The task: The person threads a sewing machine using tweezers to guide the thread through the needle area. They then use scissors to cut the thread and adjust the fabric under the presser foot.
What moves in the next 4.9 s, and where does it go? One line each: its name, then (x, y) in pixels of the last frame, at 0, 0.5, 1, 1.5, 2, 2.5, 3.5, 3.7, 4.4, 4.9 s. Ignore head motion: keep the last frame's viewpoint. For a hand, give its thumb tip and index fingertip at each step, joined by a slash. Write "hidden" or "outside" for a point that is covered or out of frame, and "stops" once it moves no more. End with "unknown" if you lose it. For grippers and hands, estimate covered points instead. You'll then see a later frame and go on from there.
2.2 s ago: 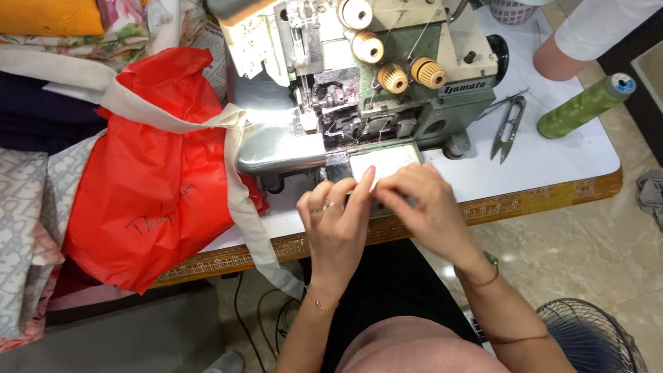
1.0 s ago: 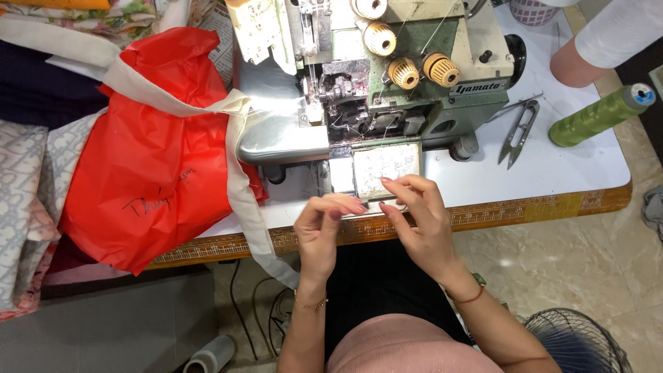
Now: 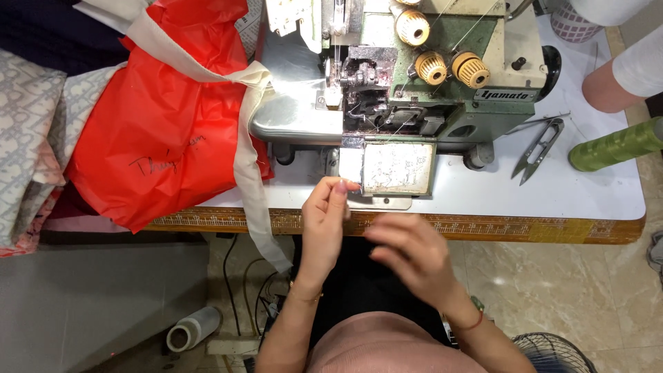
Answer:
metal tweezers: (532, 122) (532, 122) (532, 122) (532, 122) (532, 122) (523, 123) (439, 229) (406, 232) (423, 226) (415, 242)
thin white sewing thread: (375, 161) (394, 176) (407, 177) (412, 176) (411, 161) (372, 145) (380, 155) (378, 152) (379, 153) (384, 150)
left hand: (342, 185)/(355, 190) (385, 219)/(378, 216) (391, 221)/(383, 196) (413, 204)/(418, 193) (415, 170)/(399, 192) (349, 158)/(353, 190) (348, 160)/(361, 190) (345, 161)/(358, 190) (348, 160)/(359, 189) (359, 160)/(369, 191)
right hand: (371, 253)/(371, 233) (387, 219)/(387, 213) (399, 224)/(403, 215) (419, 201)/(425, 201) (435, 176)/(432, 198) (535, 133)/(527, 122) (458, 217)/(438, 206) (429, 241)/(428, 245) (436, 269)/(411, 203) (424, 232)/(418, 230)

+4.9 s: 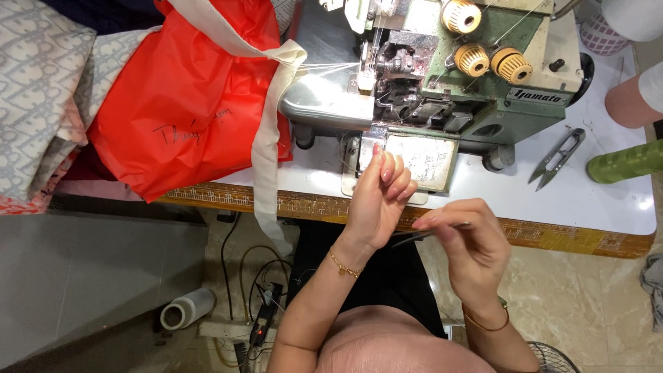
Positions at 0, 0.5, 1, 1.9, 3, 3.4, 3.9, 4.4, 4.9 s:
metal tweezers: (431, 232) (456, 224) (487, 216) (463, 190) (475, 167) (448, 147) (441, 143) (443, 140) (449, 140)
thin white sewing thread: (401, 138) (409, 143) (407, 139) (406, 144) (424, 139) (423, 127) (422, 125) (413, 120) (417, 120)
left hand: (374, 146)/(382, 178) (385, 157)/(391, 189) (377, 150)/(384, 181) (382, 152)/(392, 183) (394, 167)/(419, 147) (408, 183)/(414, 154) (412, 194)/(417, 159) (423, 198)/(429, 163) (424, 195)/(431, 163)
right hand: (435, 224)/(429, 222) (482, 226)/(475, 223) (449, 216)/(456, 204) (440, 184)/(452, 182) (452, 155)/(458, 154) (433, 141)/(446, 146) (429, 140)/(442, 142) (429, 139)/(443, 136) (434, 138)/(451, 138)

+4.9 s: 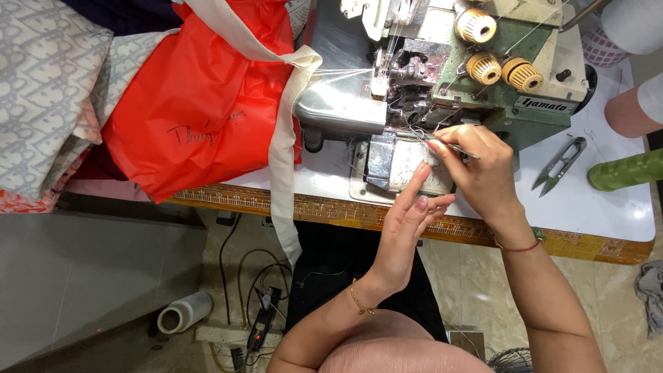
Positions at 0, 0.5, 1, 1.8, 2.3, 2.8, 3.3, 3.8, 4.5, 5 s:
metal tweezers: (446, 144) (455, 138) (452, 139) (446, 156) (446, 146) (427, 133) (438, 146) (448, 148) (462, 148) (457, 147)
right hand: (431, 144)/(447, 143) (440, 132)/(451, 137) (439, 134)/(448, 136) (443, 156)/(442, 143) (435, 143)/(445, 135) (414, 137)/(423, 129) (415, 139)/(417, 136) (437, 156)/(434, 147) (457, 144)/(457, 139) (452, 143)/(452, 145)

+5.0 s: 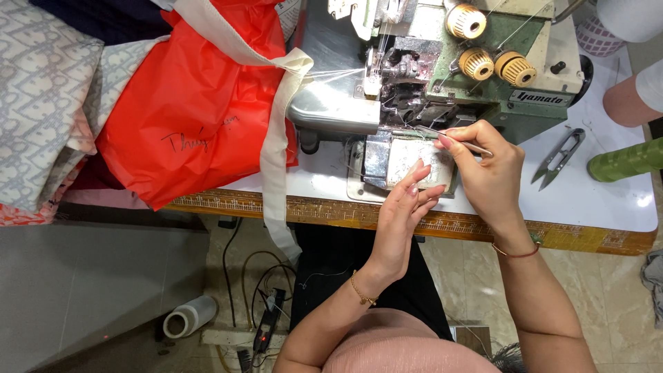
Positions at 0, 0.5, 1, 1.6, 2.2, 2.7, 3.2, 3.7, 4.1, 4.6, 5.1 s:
left hand: (411, 187)/(421, 163) (411, 187)/(427, 169) (412, 189)/(423, 166) (415, 189)/(431, 169) (440, 207)/(433, 170) (459, 217)/(429, 162) (459, 214)/(428, 161) (460, 213)/(430, 159) (461, 213)/(431, 160) stops
right hand: (448, 136)/(448, 138) (450, 137)/(450, 136) (450, 140)/(449, 139) (451, 140)/(448, 138) (447, 135)/(445, 135) (447, 137)/(447, 134) (451, 135)/(452, 137) (447, 137)/(446, 137) (448, 137)/(453, 138) (434, 142)/(442, 138) (434, 145)/(440, 140)

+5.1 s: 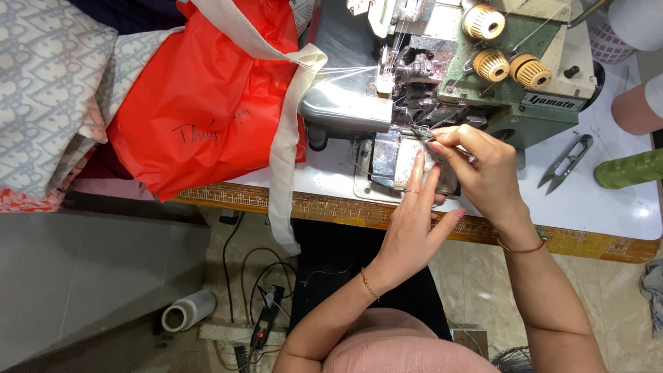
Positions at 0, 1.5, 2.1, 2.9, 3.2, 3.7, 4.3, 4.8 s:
metal tweezers: (444, 143) (445, 141) (449, 144) (467, 145) (464, 146) (455, 170) (465, 160) (453, 158)
thin white sewing thread: (417, 126) (410, 121) (415, 120) (423, 115) (422, 116) (408, 126) stops
left hand: (461, 214)/(436, 164) (457, 217)/(437, 167) (433, 197)/(411, 157) (436, 215)/(424, 177) (401, 172)/(394, 150) (401, 140)/(401, 123) (388, 133)/(391, 132) (388, 132)/(392, 129)
right hand: (437, 145)/(443, 141) (439, 140)/(444, 143) (443, 143)/(448, 144) (459, 144)/(468, 147) (455, 145)/(464, 148) (437, 162)/(447, 163) (466, 156)/(454, 148) (438, 156)/(447, 149)

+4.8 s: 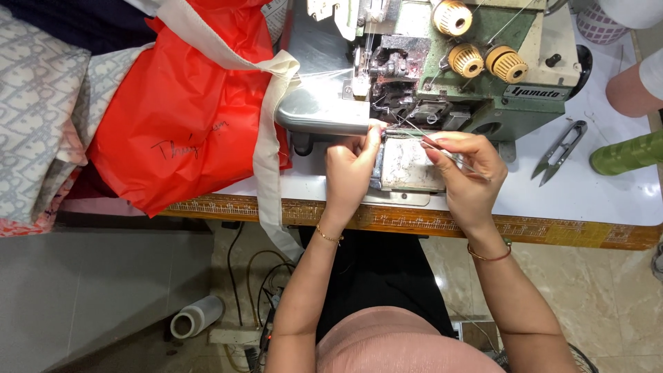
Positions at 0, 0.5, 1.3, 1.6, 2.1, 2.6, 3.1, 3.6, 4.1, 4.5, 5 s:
metal tweezers: (443, 153) (440, 153) (434, 144) (434, 146) (427, 143) (421, 148) (431, 145) (439, 158) (418, 169) (423, 161) (428, 145)
thin white sewing thread: (397, 123) (393, 125) (392, 113) (391, 115) (386, 111) (388, 112) (387, 114) (385, 128) (384, 125) (381, 124) (387, 118)
left hand: (377, 130)/(382, 126) (379, 129)/(381, 129) (371, 149)/(367, 144) (372, 149)/(366, 148) (375, 149)/(368, 152) (377, 149)/(369, 152) (376, 149)/(371, 144) (378, 141)/(376, 138) (362, 135)/(373, 126) (360, 139)/(371, 129) (363, 142)/(371, 132)
right hand: (429, 152)/(437, 145) (426, 151)/(437, 149) (424, 137)/(431, 137) (418, 140)/(426, 139) (413, 141)/(423, 137) (406, 144)/(415, 139) (413, 140)/(421, 141) (425, 160)/(437, 155) (400, 164)/(411, 161) (406, 156)/(415, 160) (418, 133)/(429, 142)

